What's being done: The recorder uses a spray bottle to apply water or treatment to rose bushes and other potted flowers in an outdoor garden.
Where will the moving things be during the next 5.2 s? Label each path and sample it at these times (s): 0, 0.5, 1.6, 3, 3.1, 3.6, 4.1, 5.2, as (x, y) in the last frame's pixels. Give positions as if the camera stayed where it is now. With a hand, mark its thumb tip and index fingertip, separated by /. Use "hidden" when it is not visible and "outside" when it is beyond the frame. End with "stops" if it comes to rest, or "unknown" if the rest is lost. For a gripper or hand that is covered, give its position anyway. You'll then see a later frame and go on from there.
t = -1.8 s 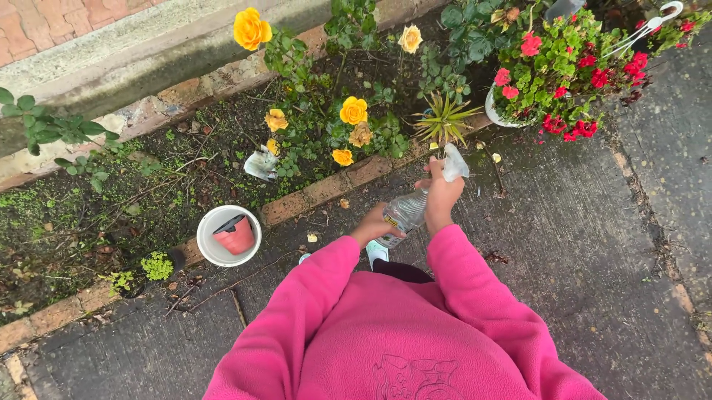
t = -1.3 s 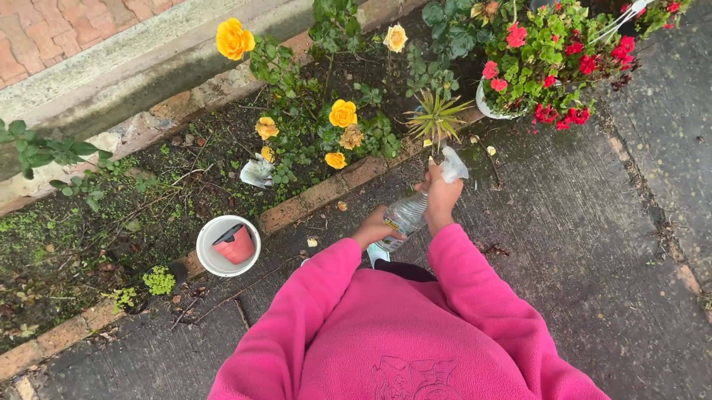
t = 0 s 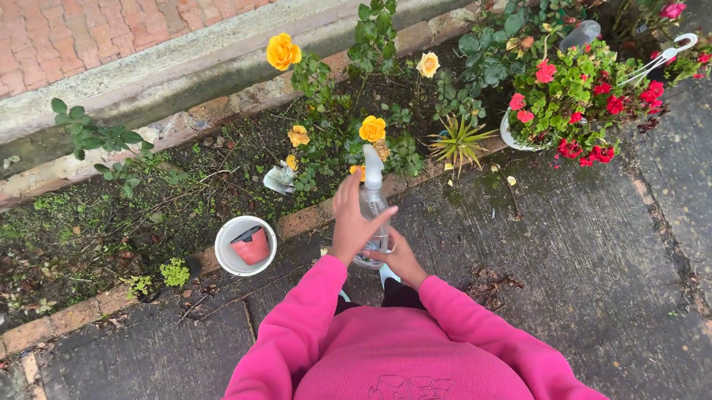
left hand: (395, 211)/(357, 172) (374, 188)/(358, 182) (382, 193)/(369, 190) (388, 199)/(374, 196) (388, 200)/(372, 201) stops
right hand: (365, 255)/(370, 228) (354, 261)/(360, 228) (355, 253)/(359, 230) (351, 255)/(355, 235) (352, 256)/(356, 237) (352, 256)/(356, 236) (353, 257)/(356, 235) (353, 262)/(353, 244)

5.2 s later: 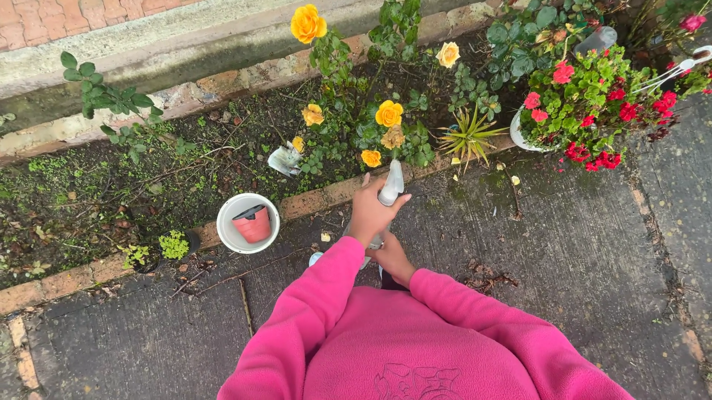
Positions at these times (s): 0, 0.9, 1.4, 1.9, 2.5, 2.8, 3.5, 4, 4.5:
clear spray bottle with white trigger: (383, 209) (385, 209) (379, 213) (372, 223) (379, 225) (386, 222) (380, 217) (379, 209) (381, 198)
left hand: (409, 196)/(393, 189) (412, 195)/(394, 176) (395, 195)/(379, 190) (395, 199)/(376, 191) (403, 205)/(384, 193) (408, 208)/(390, 200) (401, 197)/(385, 190) (387, 184)/(372, 185) (391, 171)/(372, 176)
right hand: (363, 250)/(364, 232) (362, 250)/(362, 236) (359, 252)/(359, 237) (355, 257)/(352, 245) (358, 258)/(355, 242) (362, 256)/(361, 243) (364, 254)/(361, 236) (377, 246)/(372, 232) (384, 233)/(377, 216)

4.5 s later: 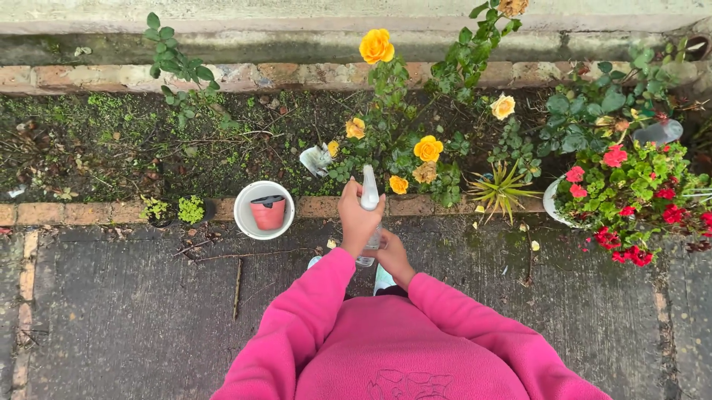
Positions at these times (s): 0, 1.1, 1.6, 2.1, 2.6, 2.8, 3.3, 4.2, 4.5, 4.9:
clear spray bottle with white trigger: (368, 219) (368, 208) (369, 213) (373, 213) (382, 200) (400, 185) (460, 145) (476, 136) stops
left hand: (383, 197)/(363, 196) (390, 184)/(367, 185) (399, 195)/(384, 176) (403, 195)/(384, 195) (420, 179)/(404, 172) (436, 160)/(423, 157) (502, 110)/(486, 110) (511, 101)/(498, 100) (505, 101)/(490, 105) (506, 100)/(491, 104)
right hand: (363, 253)/(362, 235) (357, 240)/(367, 223) (351, 238)/(364, 223) (354, 233)/(371, 225) (360, 222)/(376, 214) (378, 209)/(394, 201) (436, 172)/(447, 169) (452, 162)/(456, 155) stops

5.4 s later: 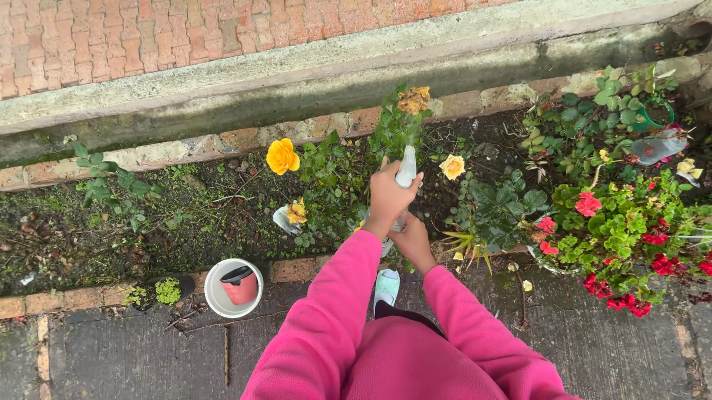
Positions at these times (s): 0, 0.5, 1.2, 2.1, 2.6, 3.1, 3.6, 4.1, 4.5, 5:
clear spray bottle with white trigger: (398, 204) (397, 205) (388, 225) (388, 246) (394, 253) (394, 255) (405, 255) (386, 266) (361, 279) (326, 286)
left hand: (421, 173)/(406, 175) (418, 174)/(405, 180) (409, 201)/(397, 201) (406, 214)/(396, 221) (409, 219)/(397, 226) (408, 221)/(398, 227) (415, 282)/(379, 243) (397, 304)/(379, 259) (364, 319)/(345, 268) (330, 320)/(328, 281)
right hand: (382, 229)/(391, 218) (382, 229)/(392, 214) (372, 254)/(376, 244) (378, 272)/(384, 258) (387, 280)/(390, 269) (389, 283)/(389, 268) (399, 282)/(397, 260) (383, 247)/(387, 227) (362, 232)/(366, 225) (312, 232)/(318, 244)

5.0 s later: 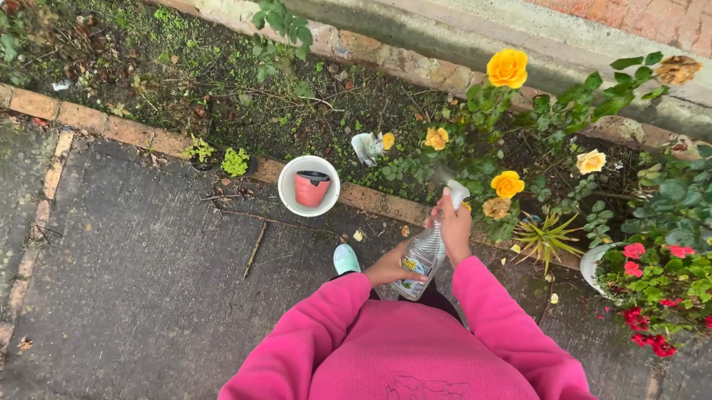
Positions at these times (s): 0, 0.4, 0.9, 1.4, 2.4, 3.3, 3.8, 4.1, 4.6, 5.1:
clear spray bottle with white trigger: (428, 247) (425, 240) (422, 234) (418, 231) (417, 239) (364, 216) (362, 215) (364, 214) (369, 216) (367, 209)
left hand: (423, 280)/(417, 242) (418, 275)/(411, 242) (419, 271)/(414, 239) (419, 267)/(411, 232) (419, 274)/(414, 239) (360, 250)/(368, 227) (358, 248)/(368, 223) (362, 247)/(371, 218) (373, 249)/(371, 222) (373, 239)/(368, 216)
right hand: (446, 191)/(438, 205) (444, 192)/(436, 202) (437, 185)/(430, 197) (427, 179)/(421, 191) (424, 187)/(418, 198) (384, 164)/(375, 177) (380, 163)/(372, 178) (381, 161)/(372, 177) (379, 160)/(374, 174) (372, 153)/(365, 162)

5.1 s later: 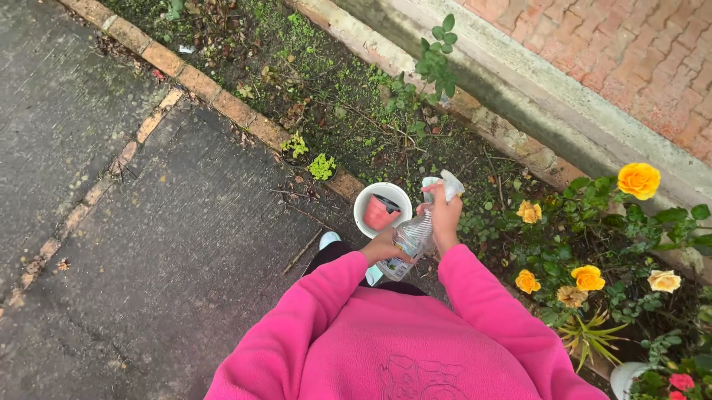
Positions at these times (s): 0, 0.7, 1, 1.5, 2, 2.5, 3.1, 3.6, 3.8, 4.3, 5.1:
clear spray bottle with white trigger: (415, 232) (417, 227) (418, 213) (403, 192) (391, 204) (385, 216) (378, 213) (377, 214) (378, 211) (378, 205) (384, 191)
left hand: (412, 262)/(409, 240) (410, 259)/(416, 237) (406, 244)/(415, 219) (386, 218)/(391, 199) (375, 231)/(388, 216) (369, 239)/(383, 224) (360, 236)/(378, 223) (358, 235)/(372, 227) (359, 235)/(375, 223) (360, 231)/(377, 220) (368, 220)/(380, 199)
right hand: (441, 184)/(431, 189) (448, 179)/(438, 189) (454, 171)/(442, 183) (441, 148)/(428, 159) (425, 165)/(416, 169) (427, 183)/(416, 190) (425, 182)/(414, 184) (422, 184)/(410, 190) (424, 181)/(409, 189) (417, 171)/(406, 173) (414, 153)/(404, 160)

